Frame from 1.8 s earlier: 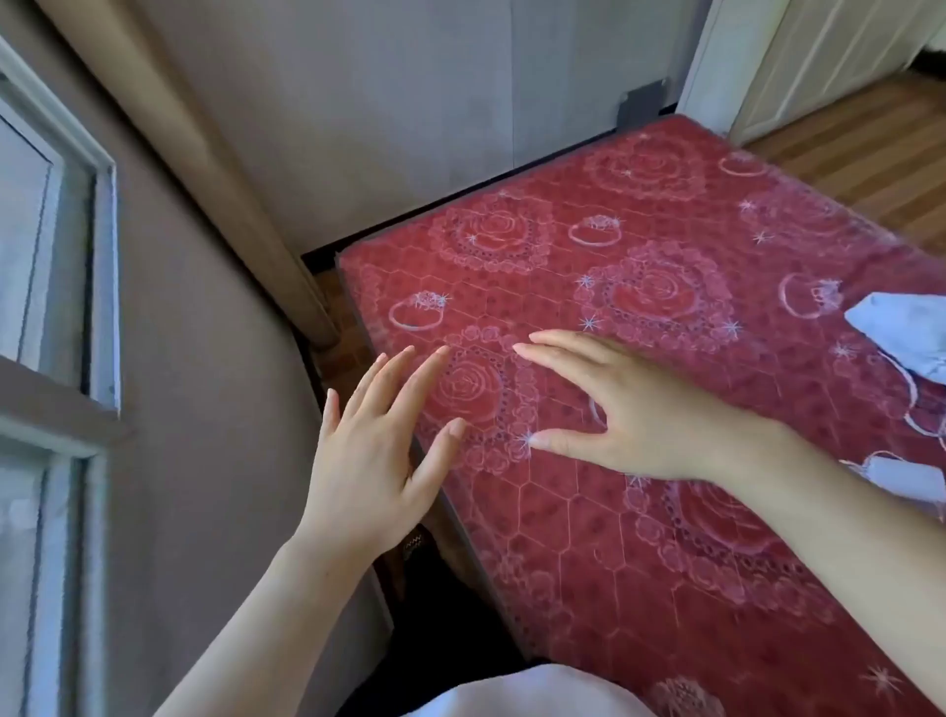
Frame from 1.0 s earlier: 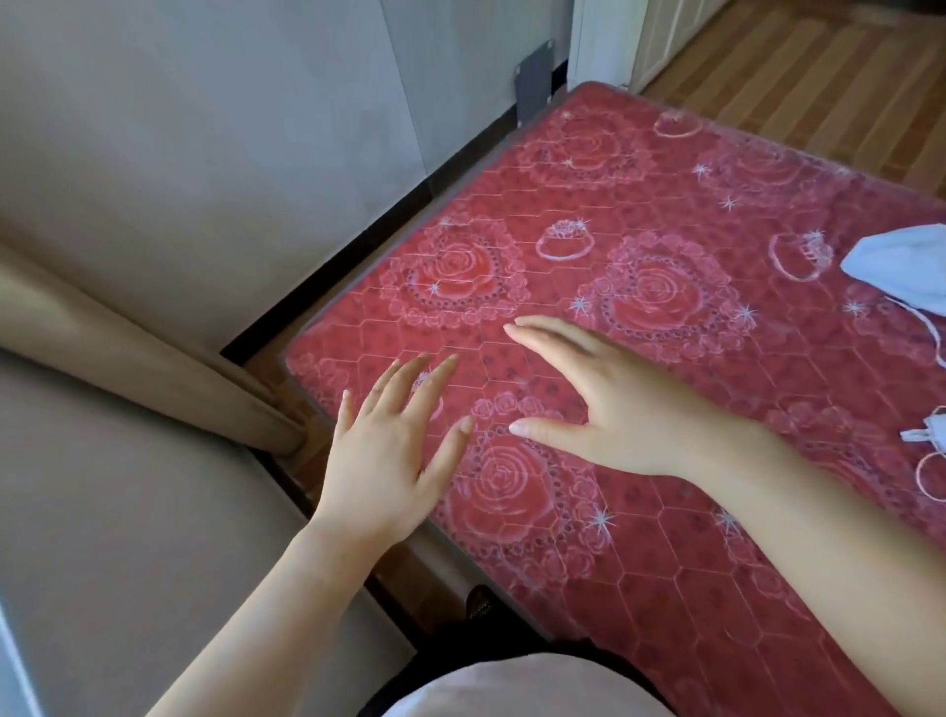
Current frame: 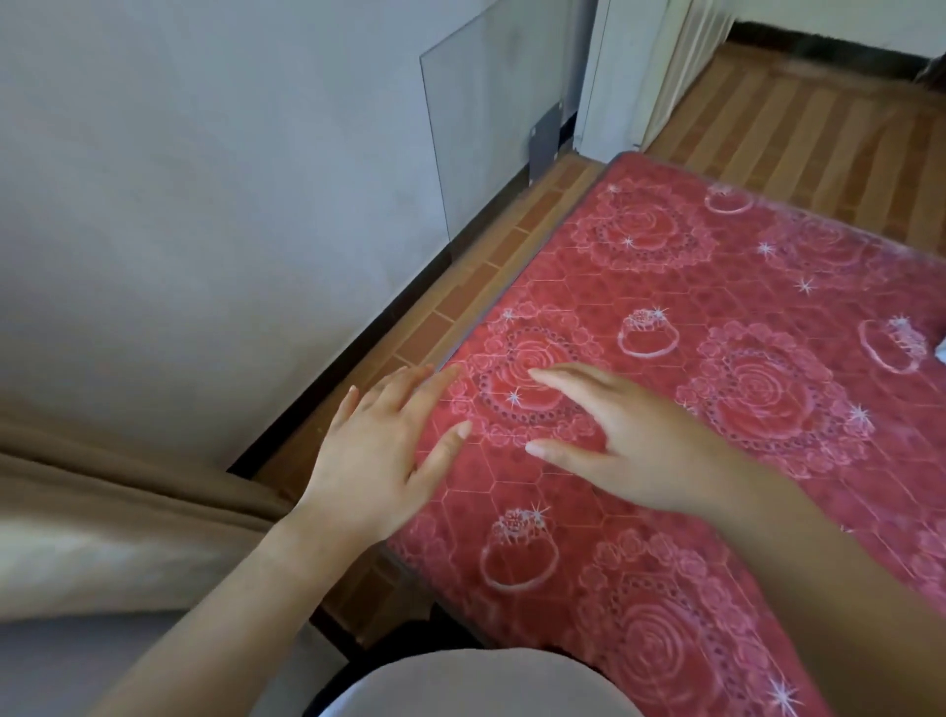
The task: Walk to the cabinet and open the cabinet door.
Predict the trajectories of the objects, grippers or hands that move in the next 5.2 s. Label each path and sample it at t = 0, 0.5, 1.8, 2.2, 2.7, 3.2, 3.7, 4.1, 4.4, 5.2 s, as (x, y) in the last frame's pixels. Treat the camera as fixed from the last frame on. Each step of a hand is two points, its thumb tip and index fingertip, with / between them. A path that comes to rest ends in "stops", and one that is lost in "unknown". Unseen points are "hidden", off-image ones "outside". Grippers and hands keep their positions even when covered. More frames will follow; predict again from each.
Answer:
left hand: (468, 419)/(463, 362) (392, 317)/(406, 286) (224, 143)/(267, 144) (251, 111)/(283, 104) (433, 13)/(456, 23) outside outside outside outside outside
right hand: (529, 444)/(520, 360) (414, 345)/(432, 282) (233, 169)/(282, 154) (270, 136)/(311, 117) (446, 44)/(481, 45) outside outside outside outside outside

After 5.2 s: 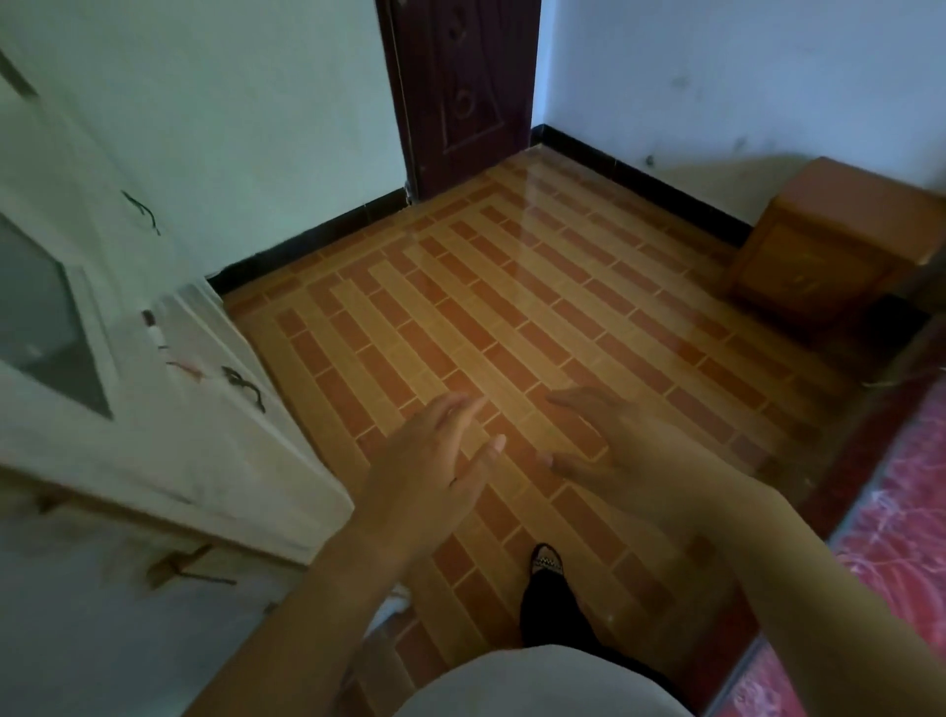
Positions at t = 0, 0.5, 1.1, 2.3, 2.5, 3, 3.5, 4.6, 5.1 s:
left hand: (504, 433)/(494, 388) (492, 218)/(476, 211) (361, 105)/(347, 111) (123, 42)/(68, 71) (84, 1)/(11, 26) outside outside unknown
right hand: (536, 459)/(535, 384) (527, 235)/(513, 207) (382, 115)/(365, 94) (152, 57)/(84, 60) (107, 23)/(23, 15) outside outside unknown

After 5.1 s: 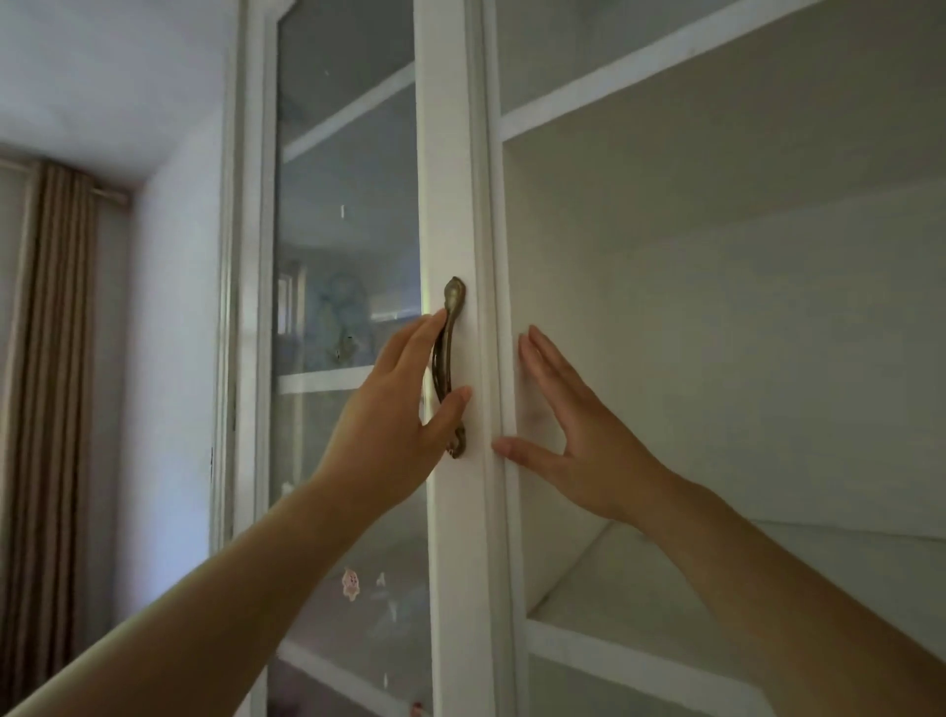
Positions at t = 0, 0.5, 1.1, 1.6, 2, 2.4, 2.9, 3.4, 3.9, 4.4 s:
white cabinet door with glass pane: (352, 370) (353, 371) (348, 371) (329, 367) (296, 372) (233, 369) (199, 342) (172, 373) (117, 387) (67, 390)
left hand: (472, 386)/(444, 303) (462, 387)/(445, 309) (457, 387)/(440, 301) (396, 389)/(379, 294) (287, 389)/(274, 282) (92, 388)/(78, 254) outside outside outside outside
right hand: (492, 438)/(521, 329) (496, 437)/(518, 333) (491, 454)/(509, 344) (416, 557)/(440, 427) (293, 605)/(304, 462) outside/(79, 492) outside outside outside outside

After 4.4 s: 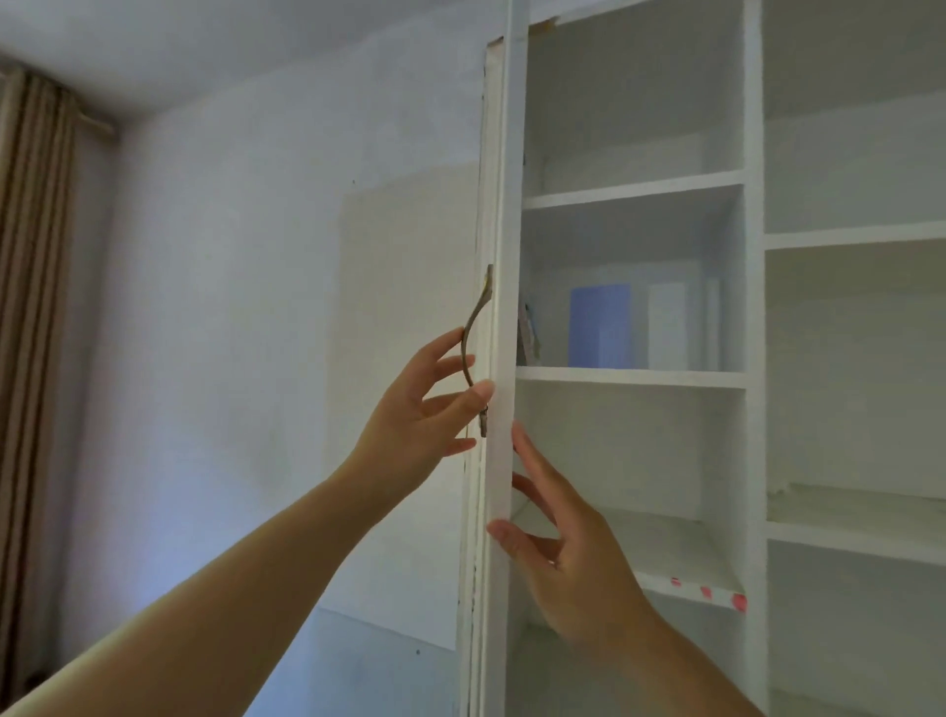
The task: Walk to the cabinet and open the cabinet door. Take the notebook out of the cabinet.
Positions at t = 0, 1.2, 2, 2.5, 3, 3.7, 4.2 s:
white cabinet door with glass pane: (497, 370) (454, 368) (443, 366) (500, 316) stops
left hand: (494, 380)/(476, 326) (371, 384)/(360, 325) (333, 365)/(348, 322) (598, 457)/(588, 394) (622, 417)/(608, 378) (572, 380)/(566, 352) (580, 368)/(570, 346)
right hand: (485, 517)/(514, 428) (342, 497)/(368, 415) (417, 482)/(434, 421) (626, 498)/(626, 438) (672, 428)/(664, 384) (599, 323)/(599, 299) (552, 286)/(551, 271)

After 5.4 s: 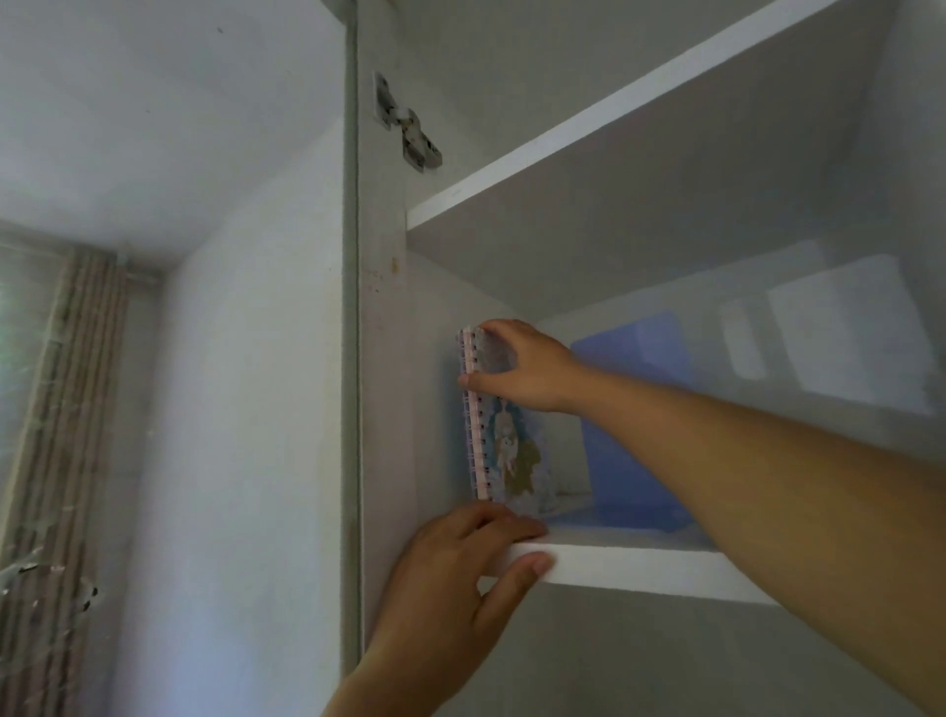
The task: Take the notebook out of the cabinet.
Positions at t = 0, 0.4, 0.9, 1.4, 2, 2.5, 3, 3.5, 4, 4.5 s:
spiral notebook with illustrated cover: (506, 426) (512, 424) (514, 426) (518, 423) (535, 386) (620, 399) (641, 397) (628, 386) hidden hidden
left hand: (552, 556)/(553, 521) (548, 549)/(549, 522) (549, 555)/(549, 522) (549, 553)/(550, 521) (552, 563)/(527, 487) (541, 477)/(504, 420) (582, 455)/(564, 398) (544, 477)/(490, 365) unknown
right hand: (457, 376)/(475, 324) (462, 372)/(477, 314) (467, 369)/(479, 322) (475, 366)/(481, 328) (506, 299)/(509, 258) (535, 313)/(519, 264) (584, 313)/(607, 248) (570, 256)/(562, 171) unknown

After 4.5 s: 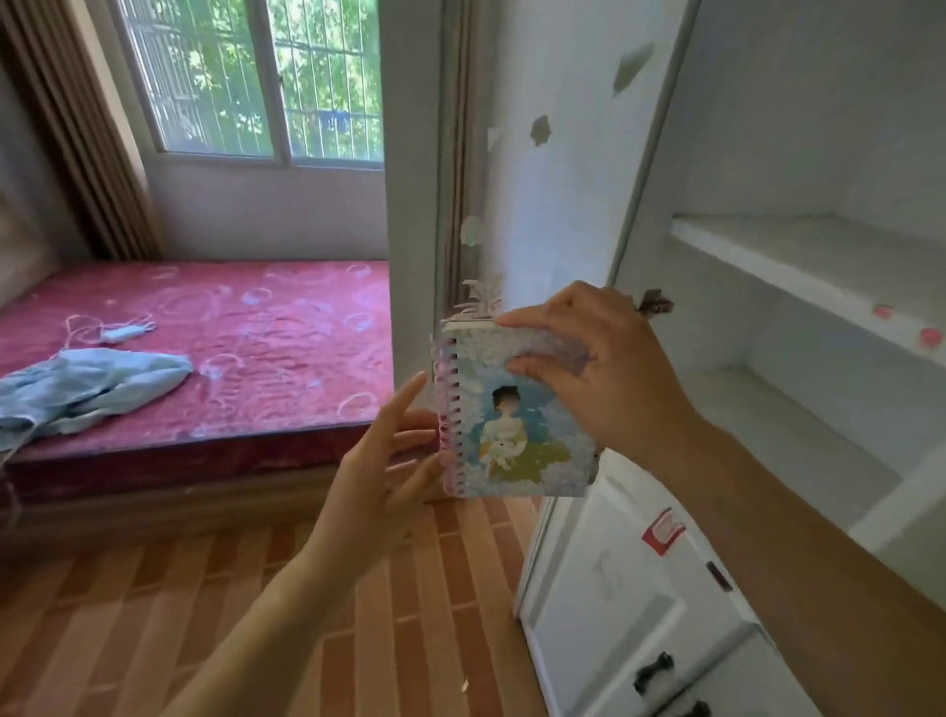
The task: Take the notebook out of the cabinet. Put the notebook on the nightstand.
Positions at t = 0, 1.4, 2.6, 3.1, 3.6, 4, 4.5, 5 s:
spiral notebook with illustrated cover: (517, 411) outside outside outside outside outside outside outside
left hand: (453, 457)/(430, 379) outside outside outside outside outside outside outside
right hand: (509, 358)/(496, 316) outside outside outside outside outside outside outside

